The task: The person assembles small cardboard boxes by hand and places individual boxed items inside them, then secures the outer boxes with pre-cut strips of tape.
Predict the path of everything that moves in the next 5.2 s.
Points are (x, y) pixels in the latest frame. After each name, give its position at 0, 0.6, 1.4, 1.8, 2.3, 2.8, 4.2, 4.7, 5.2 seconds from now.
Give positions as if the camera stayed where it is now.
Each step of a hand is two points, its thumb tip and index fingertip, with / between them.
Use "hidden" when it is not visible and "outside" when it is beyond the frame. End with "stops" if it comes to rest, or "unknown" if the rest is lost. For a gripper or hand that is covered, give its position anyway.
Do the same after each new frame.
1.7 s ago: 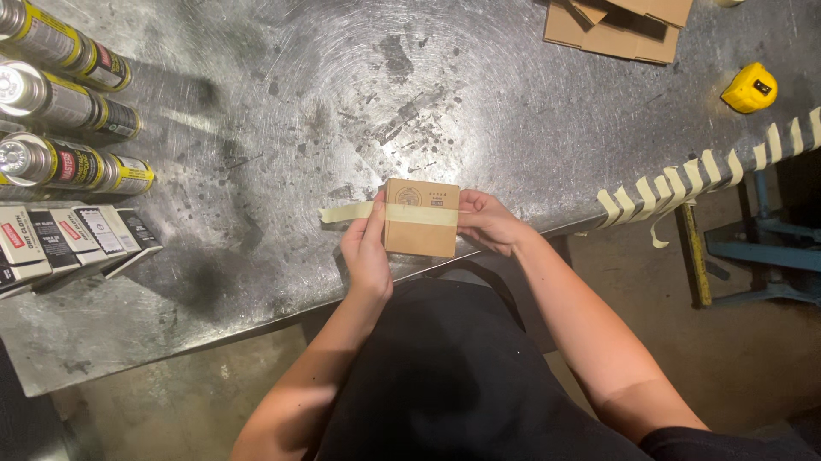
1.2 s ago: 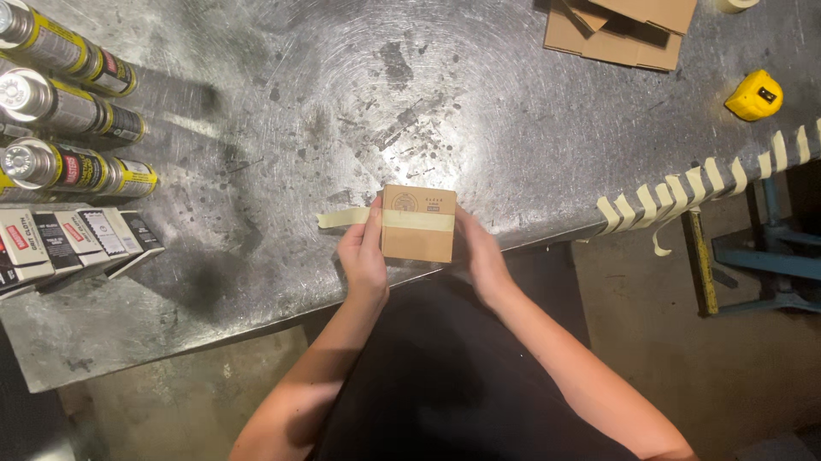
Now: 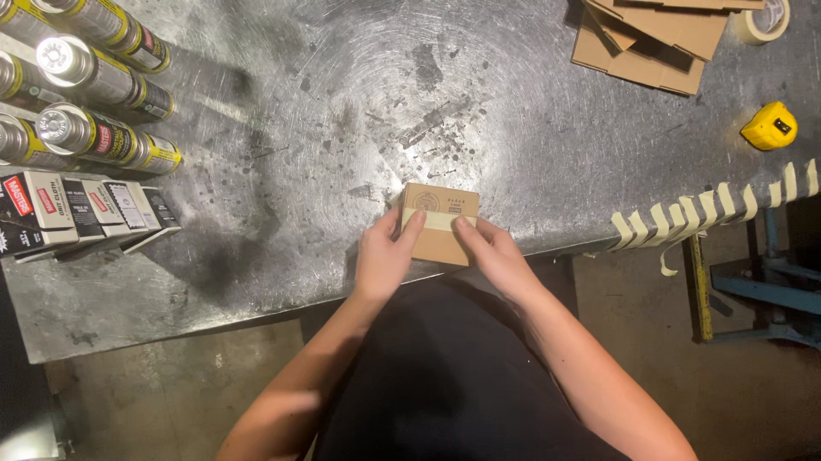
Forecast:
small square cardboard box: (439, 224) (433, 188) (398, 194) (398, 190) (412, 204) (411, 195) (212, 7) outside outside
black Masters product box: (31, 211) (31, 211) (31, 211) (21, 198) (399, 197) (396, 195) (220, 18) outside outside
strip of masking tape: (434, 220) (440, 240) (342, 209) (342, 209) hidden hidden (219, 56) outside outside
left hand: (431, 213)/(413, 205) (417, 234)/(395, 194) (265, 254)/(262, 236) (41, 209)/outside (392, 233)/(377, 158) (396, 235)/(394, 162) (258, 33)/(185, 42) outside outside
right hand: (445, 216)/(443, 221) (467, 222)/(456, 207) (432, 237)/(445, 195) (469, 223)/(482, 198) (430, 198)/(437, 175) (430, 199)/(434, 181) (432, 184)/(435, 159) unknown

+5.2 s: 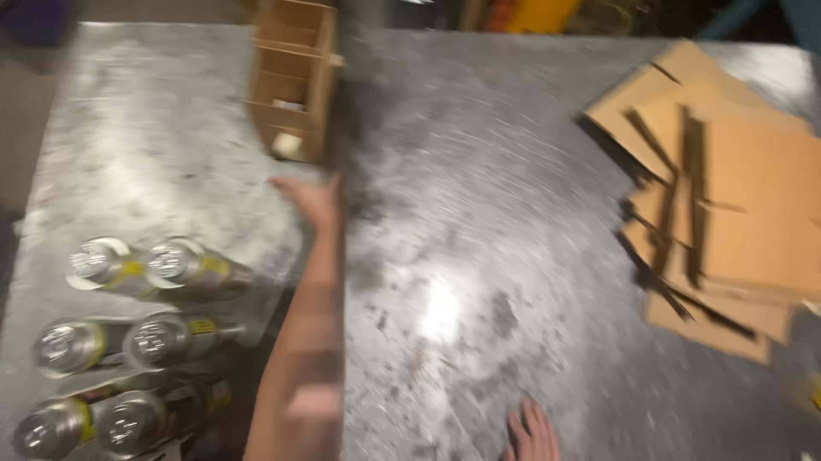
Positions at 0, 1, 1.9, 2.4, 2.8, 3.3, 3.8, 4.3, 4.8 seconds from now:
medium rectangular cardboard box: (763, 205) (776, 195) outside outside outside outside outside outside outside
left hand: (326, 189)/(263, 197) outside outside outside outside outside outside outside outside
right hand: (511, 447)/(514, 419) (756, 247)/(755, 255) outside/(646, 441) outside outside outside outside outside outside

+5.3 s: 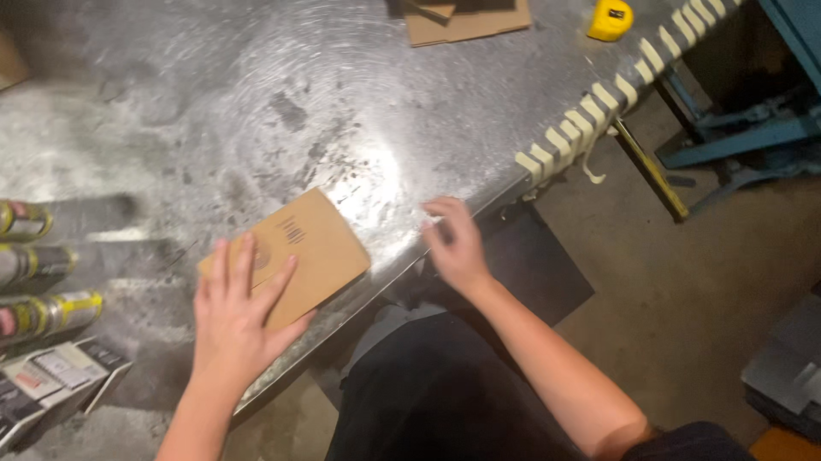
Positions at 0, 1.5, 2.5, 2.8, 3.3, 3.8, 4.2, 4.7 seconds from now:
medium rectangular cardboard box: (289, 259) (296, 260) (278, 260) (270, 261) (271, 251) (297, 237) (301, 233) (288, 235)
long strip of masking tape: (529, 166) (551, 132) (284, 253) (271, 278) (244, 282) (234, 286) (229, 287) (246, 283)
strip of masking tape: hidden hidden (293, 415) (291, 348) (374, 324) (558, 177) (552, 163) (548, 168)
left hand: (311, 318)/(294, 259) (314, 320)/(286, 261) (308, 290)/(305, 260) (272, 289)/(261, 249) (257, 289)/(254, 249) (265, 279)/(264, 243) stops
right hand: (420, 227)/(416, 213) (568, 149)/(570, 144) (300, 322)/(264, 291) (341, 328)/(323, 267) (409, 291)/(412, 288) (559, 186)/(563, 188) (543, 176)/(543, 159) (363, 297)/(351, 254)

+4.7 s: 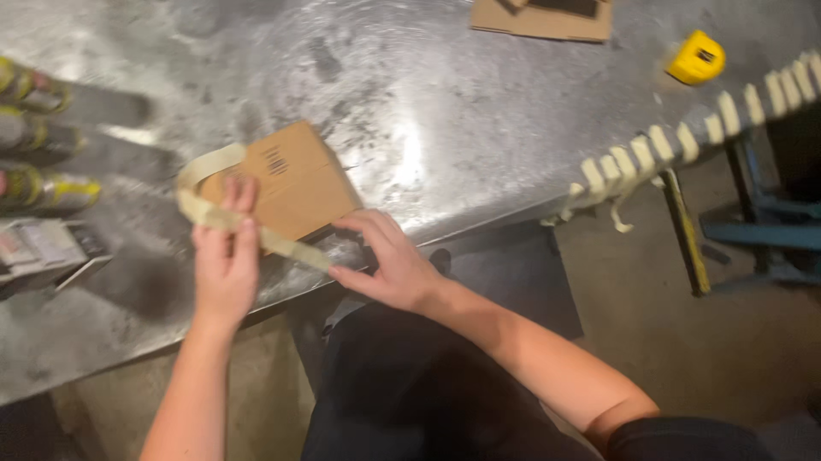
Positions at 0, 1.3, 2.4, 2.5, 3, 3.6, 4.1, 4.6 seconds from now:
medium rectangular cardboard box: (282, 186) (240, 188) (268, 183) (274, 182) (238, 187) (235, 186) (247, 182) (249, 182)
long strip of masking tape: (228, 220) (246, 208) (255, 203) (261, 201) (222, 208) (211, 201) (214, 204) (232, 203)
left hand: (250, 222)/(253, 188) (225, 210)/(231, 217) (216, 200)/(224, 199) (213, 200)/(221, 199) (193, 207)/(206, 197) (181, 204)/(195, 192) (171, 215)/(181, 205) (200, 215)/(210, 205)
right hand: (336, 272)/(338, 225) (338, 144)/(335, 127) (335, 136)/(347, 125) (354, 163)/(364, 146) (284, 166)/(293, 128) (247, 233)/(219, 167) (247, 235)/(223, 170) (247, 232)/(226, 172)

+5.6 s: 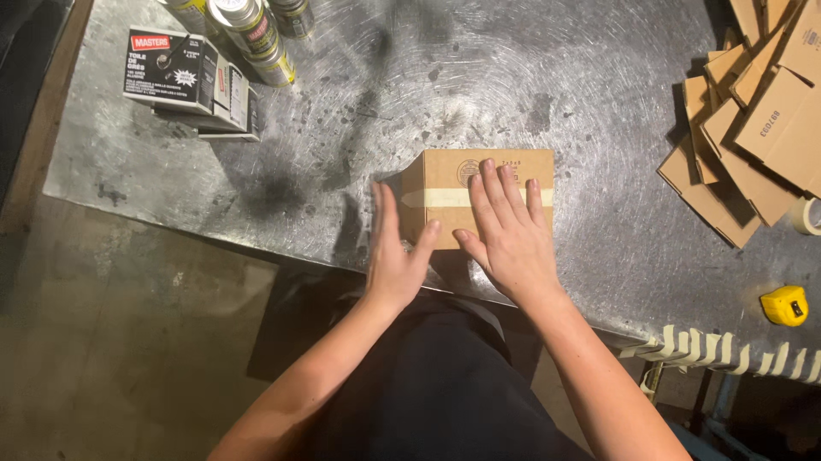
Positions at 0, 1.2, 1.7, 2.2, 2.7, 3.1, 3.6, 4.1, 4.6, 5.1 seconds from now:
black Masters product box: (172, 70) (172, 70) (172, 70) (321, 120) (464, 221) (446, 208) (446, 208) (426, 164) (458, 127) outside
medium rectangular cardboard box: (484, 199) (478, 183) (460, 207) (459, 211) (457, 216) (460, 208) (461, 209) (434, 145) (479, 106) outside
long strip of masking tape: (455, 197) hidden hidden hidden hidden hidden hidden hidden hidden (463, 37)
left hand: (445, 221)/(396, 185) (377, 189)/(397, 182) (220, 116)/(199, 110) (339, 153)/(311, 83) (448, 256)/(495, 193) (377, 180)/(385, 167) (376, 202)/(379, 165) (421, 236)/(364, 177) (462, 181)/(397, 143) (448, 64)/(400, 38)
right hand: (452, 232)/(471, 176) (556, 244)/(534, 213) (530, 250)/(529, 231) (513, 242)/(526, 222) (501, 242)/(518, 225) (533, 237)/(540, 219) (545, 220)/(557, 203) (519, 129)/(488, 129) (499, 218)/(514, 198) (480, 117)/(517, 85)

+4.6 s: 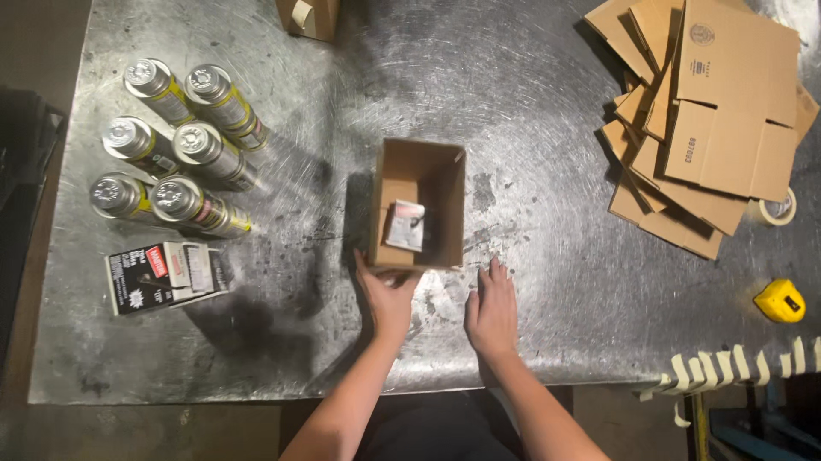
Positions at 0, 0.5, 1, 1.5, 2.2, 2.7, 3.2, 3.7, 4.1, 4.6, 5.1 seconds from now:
black Masters product box: (407, 225) (382, 109) hidden hidden hidden hidden hidden hidden hidden hidden hidden
medium rectangular cardboard box: (418, 205) (387, 74) (370, 28) outside outside outside outside outside outside outside hidden
wide rectangular cardboard box: (736, 109) (736, 109) (736, 109) (736, 109) (736, 109) (731, 106) (798, 169) (578, 309) (519, 323) (538, 340) (537, 341)
long strip of masking tape: hidden (389, 148) (369, 87) (375, 24) (375, 24) (375, 24) (375, 24) (375, 24) (375, 24) hidden hidden
left hand: (424, 274)/(355, 253) (383, 172)/(334, 161) (377, 312)/(375, 288) (379, 318)/(378, 291) (375, 293)/(372, 278) (446, 335)/(446, 324) (564, 273)/(545, 245) (439, 280)/(434, 259) (398, 332)/(406, 305) (434, 359)/(457, 328) (469, 359)/(446, 350)
right hand: (471, 294)/(480, 271) (426, 206)/(451, 170) (366, 90)/(397, 73) (393, 43)/(414, 23) (580, 327)/(583, 315) (692, 164)/(693, 176) (790, 264)/(809, 261) (668, 316)/(671, 297) (610, 314)/(587, 281) (577, 352)/(599, 293) (563, 393)/(552, 330)

